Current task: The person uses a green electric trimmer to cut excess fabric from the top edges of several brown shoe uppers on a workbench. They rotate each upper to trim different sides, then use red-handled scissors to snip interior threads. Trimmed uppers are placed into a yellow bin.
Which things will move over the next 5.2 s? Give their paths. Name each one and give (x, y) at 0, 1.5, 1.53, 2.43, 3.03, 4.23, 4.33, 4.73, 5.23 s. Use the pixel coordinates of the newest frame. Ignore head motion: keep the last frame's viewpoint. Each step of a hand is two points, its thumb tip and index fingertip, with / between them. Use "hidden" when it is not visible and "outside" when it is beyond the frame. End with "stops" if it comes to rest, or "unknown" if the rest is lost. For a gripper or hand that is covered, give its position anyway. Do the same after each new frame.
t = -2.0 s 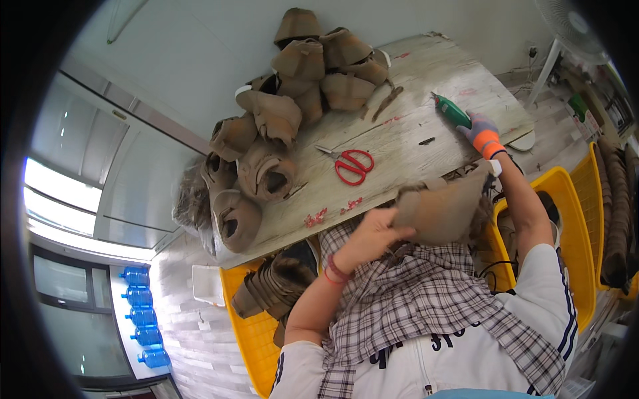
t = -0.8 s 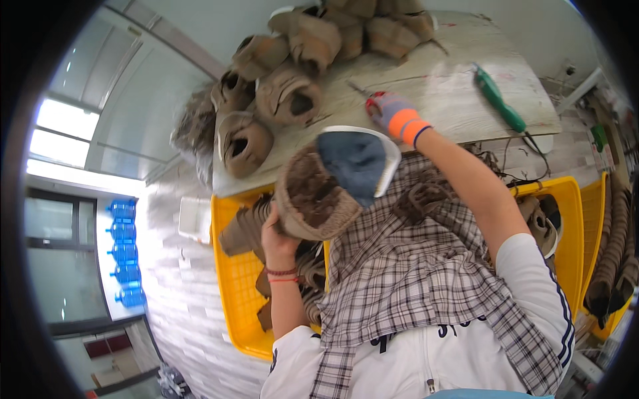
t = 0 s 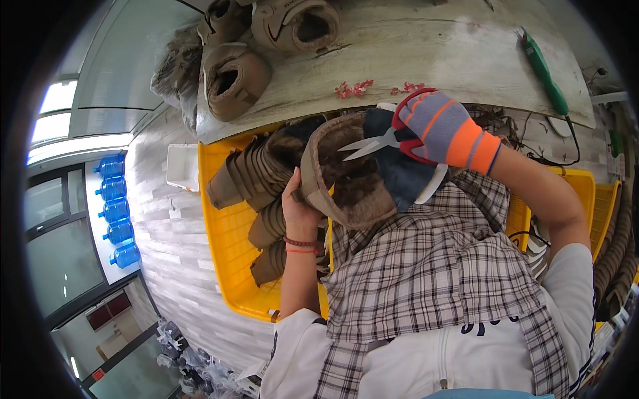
red-handled scissors: (391, 138) (413, 167) (412, 170) (402, 179) (389, 180) (599, 139) (595, 139) (541, 118) (483, 142)
brown shoe upper: (364, 168) (363, 172) (363, 175) (361, 176) (360, 176) (485, 38) (477, 34) stops
brown shoe upper: (235, 82) (235, 82) (235, 82) (235, 82) (235, 82) (235, 82) (235, 82) (210, 100) (349, 148)
left hand: (297, 170)/(311, 158) (298, 175)/(312, 164) (299, 176)/(313, 165) (299, 179)/(312, 169) (300, 181)/(313, 170) (489, 56)/(493, 42) (447, 35)/(450, 12) (206, 114)/(193, 113) (270, 185)/(287, 166)
right hand: (408, 139)/(409, 120) (424, 185)/(427, 157) (422, 186)/(425, 160) (414, 191)/(416, 174) (401, 186)/(405, 176) (558, 119)/(563, 110) (552, 124)/(557, 115) (488, 125)/(501, 107) (460, 152)/(467, 127)

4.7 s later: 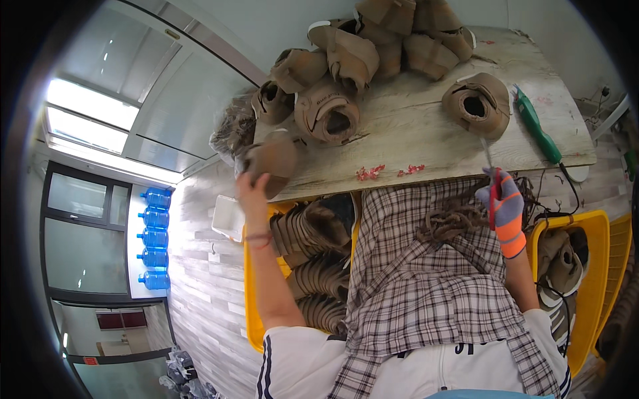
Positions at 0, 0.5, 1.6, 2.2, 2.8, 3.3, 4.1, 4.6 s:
red-handled scissors: (492, 180) (433, 206) (411, 210) (408, 201) (419, 198) (513, 190) (515, 187) (487, 179)
brown shoe upper: (270, 165) (370, 216) (388, 226) (399, 231) (399, 234) (426, 109) (489, 93) (489, 93)
brown shoe upper: (327, 113) (327, 113) (327, 113) (327, 113) (327, 113) (327, 113) (327, 113) (293, 119)
left hand: (266, 175)/(256, 172) (307, 236)/(322, 224) (335, 233)/(348, 224) (340, 232)/(353, 225) (340, 233)/(352, 226) (401, 163)/(397, 142) (406, 107)/(394, 89) (258, 150)/(258, 141)
right hand: (480, 193)/(491, 175) (446, 217)/(450, 197) (429, 212)/(430, 195) (421, 205)/(427, 188) (436, 202)/(439, 187) (512, 197)/(520, 189) (510, 198)/(521, 192) (486, 195)/(494, 181)

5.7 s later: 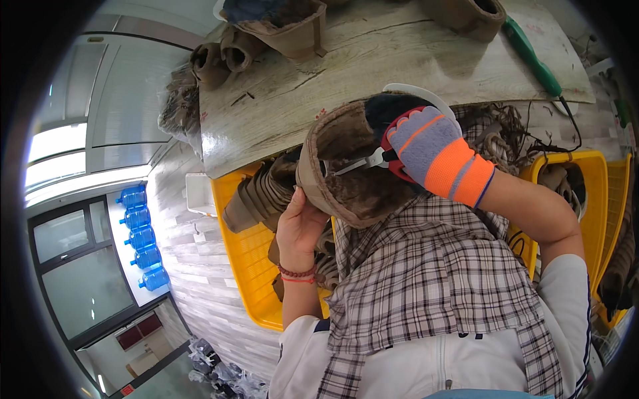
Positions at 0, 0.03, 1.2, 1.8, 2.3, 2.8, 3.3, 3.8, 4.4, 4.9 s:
red-handled scissors: (379, 159) (380, 159) (499, 133) (490, 125) (417, 139) (381, 183) (370, 192) (390, 193) (426, 168) (465, 154)
brown shoe upper: (364, 160) (367, 155) outside outside outside outside hidden hidden hidden hidden
brown shoe upper: (281, 25) (281, 25) (281, 25) (275, 18) (358, 176) (355, 189) (358, 193) (359, 190) (352, 182) outside
right hand: (399, 164)/(404, 147) (400, 164)/(405, 148) (500, 146)/(510, 138) (490, 138)/(500, 125) (435, 148)/(436, 123) (398, 185)/(398, 167) (385, 187)/(384, 175) (410, 200)/(408, 180) (437, 178)/(440, 159) (467, 168)/(474, 160)

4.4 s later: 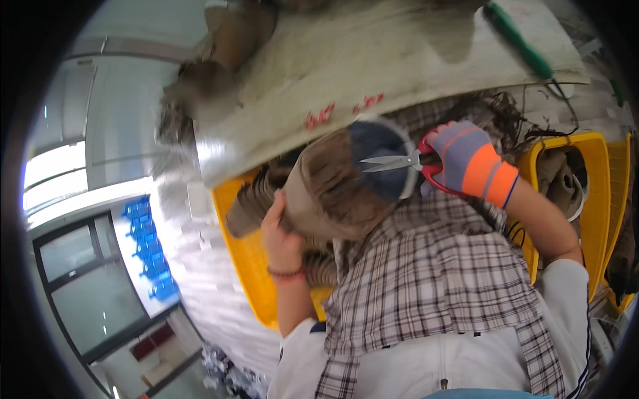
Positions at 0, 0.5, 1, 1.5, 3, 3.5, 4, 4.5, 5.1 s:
red-handled scissors: (416, 161) (458, 143) (463, 140) (467, 132) (363, 186) (360, 199) (360, 199) (372, 192) (372, 196)
brown shoe upper: (344, 181) outside outside outside hidden hidden hidden hidden hidden
brown shoe upper: (238, 35) (238, 35) (238, 35) (216, 43) (343, 199) stops
left hand: (279, 203)/(283, 193) (492, 4)/outside outside (224, 67)/(214, 69) (287, 215)/(298, 211) (290, 213)/(300, 211) (291, 213)/(300, 211) (290, 214)/(299, 207) (285, 220)/(292, 208)
right hand: (428, 169)/(430, 151) (459, 157)/(466, 149) (463, 152)/(469, 145) (470, 146)/(477, 136) (381, 178)/(385, 174) (380, 198)/(383, 187) (381, 199)/(384, 189) (396, 192)/(394, 178) (394, 197)/(396, 182)

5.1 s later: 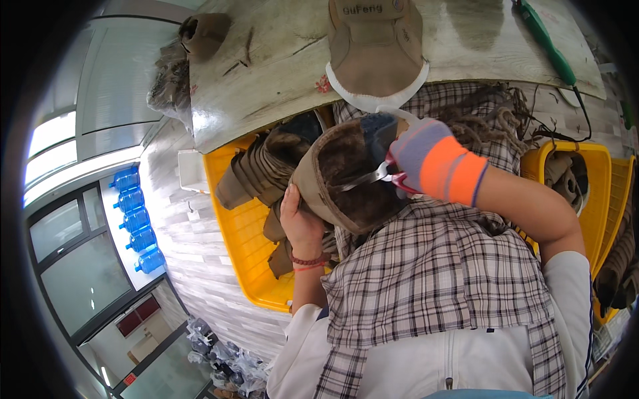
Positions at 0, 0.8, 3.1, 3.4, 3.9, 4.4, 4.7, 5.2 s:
red-handled scissors: (384, 173) (489, 117) (522, 49) stops
brown shoe upper: (354, 172) hidden outside stops
right hand: (408, 176)/(411, 161) (468, 131)/(475, 123) unknown

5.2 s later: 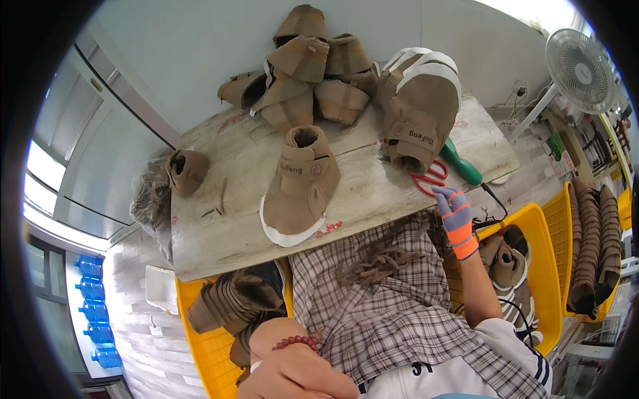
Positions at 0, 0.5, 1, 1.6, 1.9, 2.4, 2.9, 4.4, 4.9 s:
red-handled scissors: (429, 177) (424, 179) (423, 179) (424, 188) (432, 187) (416, 237) (311, 295) (325, 319) (324, 313)
brown shoe upper: (301, 186) (301, 186) (309, 183) (214, 239) (290, 302) (316, 310) (312, 311) (313, 316) (311, 317)
left hand: outside outside (292, 129)/(271, 135) (181, 245)/(177, 226) (253, 322)/(246, 307) (281, 320)/(277, 309) (270, 308)/(278, 294) (284, 336)/(285, 328) (284, 336)/(288, 329)
right hand: (439, 197)/(437, 189) (432, 180)/(435, 168) (429, 183)/(429, 169) (434, 195)/(435, 181) (448, 201)/(442, 182) (421, 250)/(421, 237) (327, 294)/(328, 279) (344, 311)/(343, 305) (343, 307)/(340, 300)

